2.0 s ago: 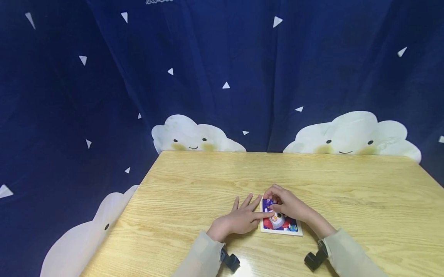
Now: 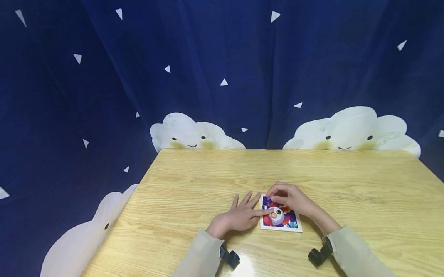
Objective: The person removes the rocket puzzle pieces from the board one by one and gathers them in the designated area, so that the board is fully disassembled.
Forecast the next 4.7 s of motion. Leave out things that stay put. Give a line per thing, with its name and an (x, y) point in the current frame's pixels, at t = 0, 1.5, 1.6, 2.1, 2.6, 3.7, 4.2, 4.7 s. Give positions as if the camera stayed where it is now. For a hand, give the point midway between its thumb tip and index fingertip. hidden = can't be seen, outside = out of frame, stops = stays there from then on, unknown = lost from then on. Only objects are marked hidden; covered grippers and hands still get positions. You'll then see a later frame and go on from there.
purple corner puzzle piece: (268, 201) (277, 198) (278, 199) (282, 198) (291, 198) (306, 199) (315, 200) (319, 201)
right hand: (271, 197) (279, 195) (280, 195) (285, 195) (293, 195) (309, 195) (316, 196) (322, 197)

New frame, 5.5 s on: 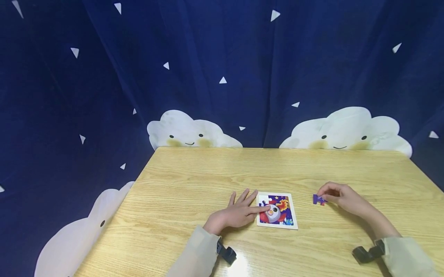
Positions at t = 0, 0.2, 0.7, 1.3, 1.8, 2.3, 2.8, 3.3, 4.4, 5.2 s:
right hand: (322, 195) (321, 195) (318, 195) (319, 195) (319, 193) (310, 193) (296, 194) (284, 197) (275, 198) (275, 198)

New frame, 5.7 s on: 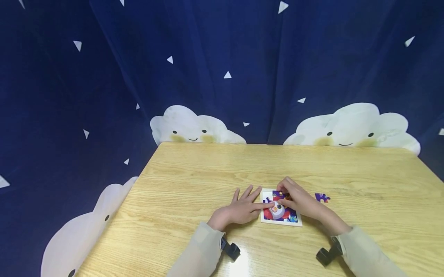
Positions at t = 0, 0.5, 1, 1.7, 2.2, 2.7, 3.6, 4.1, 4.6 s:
purple and red puzzle piece with star: (278, 195) (278, 195) (278, 195) (278, 195) (279, 194) (283, 194) (295, 194) (302, 194) (311, 194)
right hand: (279, 196) (278, 196) (278, 196) (280, 193) (281, 192) (285, 191) (296, 191) (304, 191) (314, 191)

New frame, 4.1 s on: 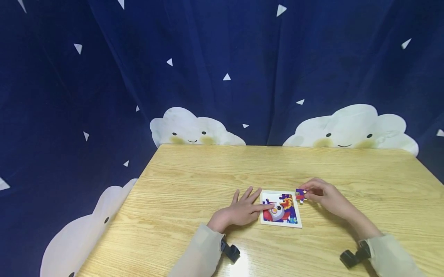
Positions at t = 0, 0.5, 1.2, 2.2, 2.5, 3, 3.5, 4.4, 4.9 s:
purple and red puzzle piece with star: (301, 195) (311, 195) (322, 197) (339, 199) (343, 199) (341, 199) stops
right hand: (304, 192) (313, 192) (324, 193) (340, 195) (343, 195) (343, 195) stops

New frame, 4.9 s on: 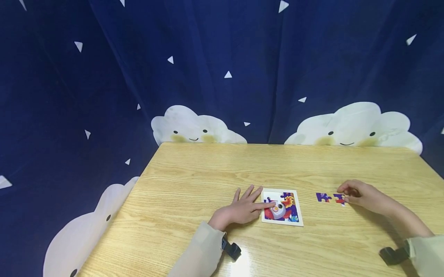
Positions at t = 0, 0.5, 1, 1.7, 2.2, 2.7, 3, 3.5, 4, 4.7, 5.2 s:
right hand: (341, 195) (340, 191) (320, 193) (293, 196) (288, 198) (289, 197) (289, 196) stops

